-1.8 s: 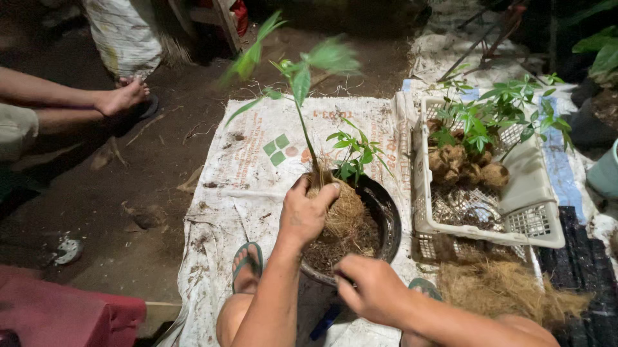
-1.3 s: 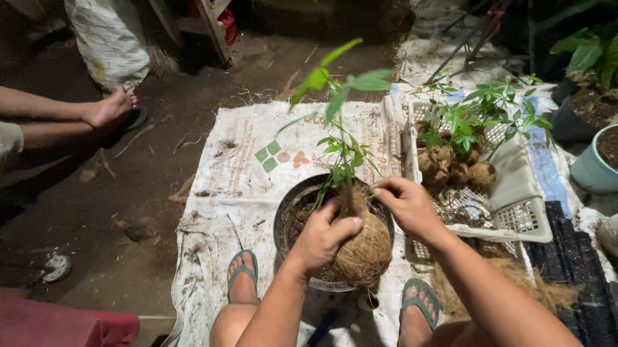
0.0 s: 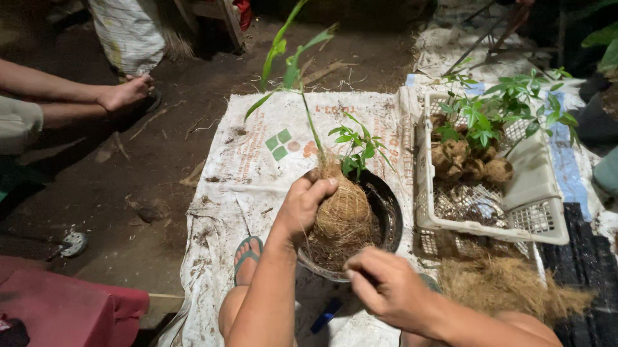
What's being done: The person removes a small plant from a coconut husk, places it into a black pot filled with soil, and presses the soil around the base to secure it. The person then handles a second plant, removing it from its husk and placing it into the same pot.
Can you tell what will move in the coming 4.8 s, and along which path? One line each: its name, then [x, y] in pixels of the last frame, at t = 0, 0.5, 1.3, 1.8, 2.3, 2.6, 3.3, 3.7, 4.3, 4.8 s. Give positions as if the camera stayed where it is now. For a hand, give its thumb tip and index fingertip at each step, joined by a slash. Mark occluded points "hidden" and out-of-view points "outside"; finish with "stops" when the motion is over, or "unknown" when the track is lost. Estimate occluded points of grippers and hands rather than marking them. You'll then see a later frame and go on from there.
seedling with coconut-fiber root ball: [341, 210] [377, 234] [379, 233] [348, 209] [359, 213] [349, 205] [376, 223] [371, 199] [361, 203] [358, 201]
left hand: [333, 180]/[342, 182] [366, 209]/[380, 196] [368, 222]/[375, 196] [342, 184]/[347, 181] [347, 188]/[356, 186] [340, 179]/[340, 179] [380, 206]/[368, 184] [344, 185]/[355, 177] [330, 185]/[343, 175] [309, 185]/[337, 178]
right hand: [352, 276]/[351, 272] [391, 194]/[385, 194] [383, 187]/[378, 184] [362, 261]/[357, 248] [364, 225]/[359, 215] [359, 277]/[355, 262] [390, 203]/[376, 203] [409, 189]/[396, 172] [366, 196]/[365, 177] [375, 198]/[384, 176]

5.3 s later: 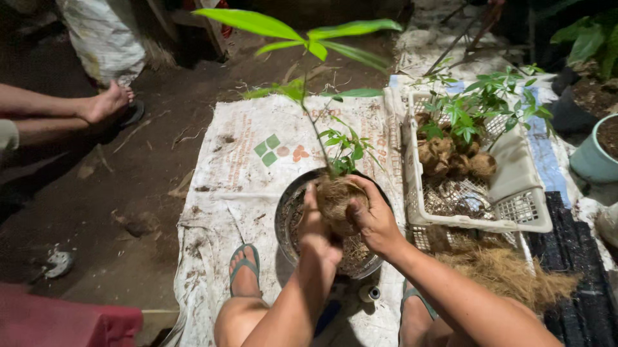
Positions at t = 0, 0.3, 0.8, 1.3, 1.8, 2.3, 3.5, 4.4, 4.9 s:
seedling with coconut-fiber root ball: [339, 201] [342, 202] [347, 200] [353, 209] [367, 202] [356, 193] [358, 196] [374, 200] [384, 199]
left hand: [309, 184]/[329, 175] [322, 201]/[325, 177] [310, 189]/[325, 181] [321, 185]/[333, 191] [371, 205]/[345, 174] [325, 183]/[337, 167] [337, 202]/[327, 165] [361, 211]/[347, 171] [378, 243]/[357, 181]
right hand: [351, 201]/[347, 178] [341, 215]/[351, 176] [374, 177]/[357, 174] [370, 177]/[346, 183] [392, 181]/[370, 178] [403, 170]/[363, 171] [386, 182]/[359, 175] [407, 178]/[368, 176] [418, 174]/[372, 177]

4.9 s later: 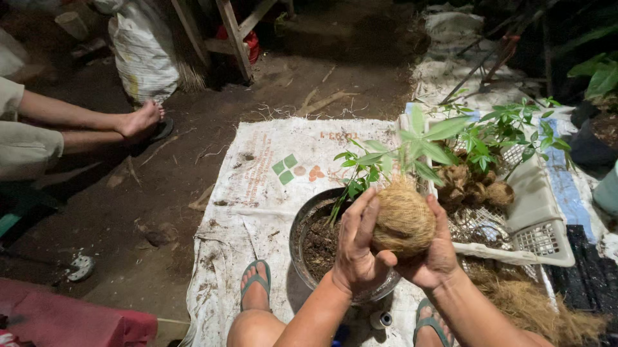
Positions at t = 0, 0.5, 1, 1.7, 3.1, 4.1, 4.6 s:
seedling with coconut-fiber root ball: [400, 219] [396, 209] [369, 219] [367, 228] [369, 223] [375, 215] [372, 221]
left hand: [394, 260]/[375, 199] [375, 247]/[353, 189] [338, 211]/[351, 199] [327, 212]/[365, 204] [330, 203]/[364, 200] [373, 216]/[355, 189] [377, 221]/[357, 196]
right hand: [433, 196]/[388, 197] [436, 199]/[396, 190] [360, 233]/[379, 200] [380, 222]/[389, 195] [372, 225]/[383, 191] [409, 196]/[386, 191] [403, 198]/[375, 197]

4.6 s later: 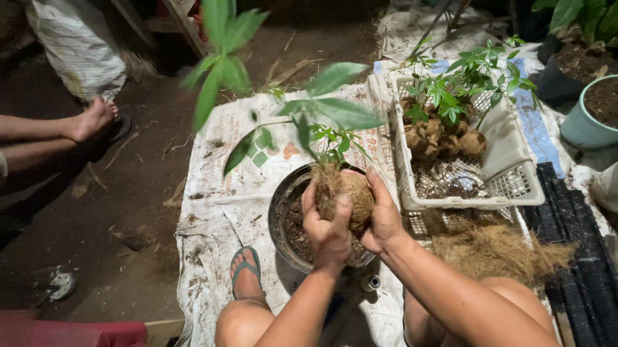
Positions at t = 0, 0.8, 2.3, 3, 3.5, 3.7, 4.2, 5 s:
seedling with coconut-fiber root ball: [344, 198] [337, 202] [349, 224] [297, 190] [349, 246] [326, 211] [324, 187] [338, 226]
left hand: [346, 198]/[325, 174] [340, 195]/[329, 169] [331, 207]/[342, 179] [265, 181]/[273, 166] [331, 215]/[353, 185] [292, 191]/[313, 160] [326, 183]/[304, 159] [335, 242]/[329, 203]
right hand: [373, 169]/[345, 171] [361, 175]/[346, 173] [365, 175]/[360, 170] [328, 264]/[329, 261] [378, 177]/[372, 172] [341, 199]/[338, 199] [351, 201]/[351, 199] [336, 215]/[345, 220]

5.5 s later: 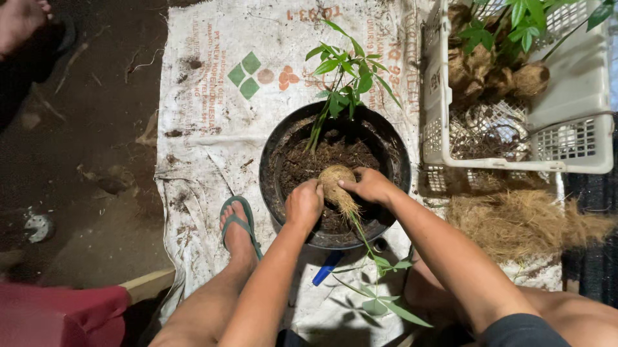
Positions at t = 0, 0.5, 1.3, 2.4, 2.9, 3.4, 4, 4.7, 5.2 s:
seedling with coconut-fiber root ball: [337, 185] [341, 185] [344, 186] [355, 187] [349, 186] [347, 189] [351, 197] [351, 188] [350, 190]
left hand: [320, 187]/[318, 184] [328, 196]/[324, 197] [354, 179]/[359, 171] [359, 167]/[359, 175] [352, 163]/[351, 166] [353, 165]/[353, 167] [348, 189]/[355, 181] [351, 164]/[357, 168] [351, 159]/[358, 165]
right hand: [339, 183]/[358, 170] [343, 186]/[363, 173] [383, 191]/[389, 187] [376, 168]/[385, 175] [420, 186]/[426, 177] [350, 178]/[352, 170] [353, 179]/[353, 176] [360, 176]/[359, 154] [352, 175]/[354, 157]

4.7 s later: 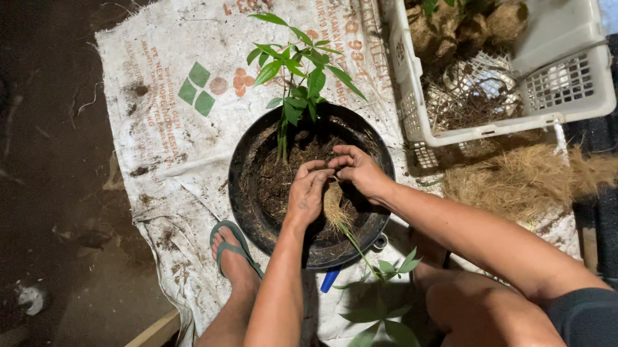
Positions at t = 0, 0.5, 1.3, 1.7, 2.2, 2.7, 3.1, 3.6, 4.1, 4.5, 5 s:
seedling with coconut-fiber root ball: [332, 194] [332, 196] [331, 194] [329, 196] [325, 200] [326, 199] [320, 193] stops
left hand: [324, 171]/[333, 171] [323, 168]/[333, 168] [322, 170]/[327, 169] [322, 169]/[326, 166] [314, 166]/[318, 168] [316, 170]/[314, 159] [303, 190]/[306, 178] [328, 194]/[322, 184] [332, 200]/[318, 199] [320, 187]/[318, 191] [312, 193]/[307, 199]
right hand: [340, 176]/[334, 150] [331, 178]/[329, 154] [335, 170]/[340, 154] [332, 176]/[328, 161] [326, 187]/[322, 178] [331, 188]/[326, 184] [328, 187]/[329, 188] [328, 186]/[330, 187] [327, 181]/[329, 182] [326, 182]/[327, 182] [337, 174]/[336, 170]

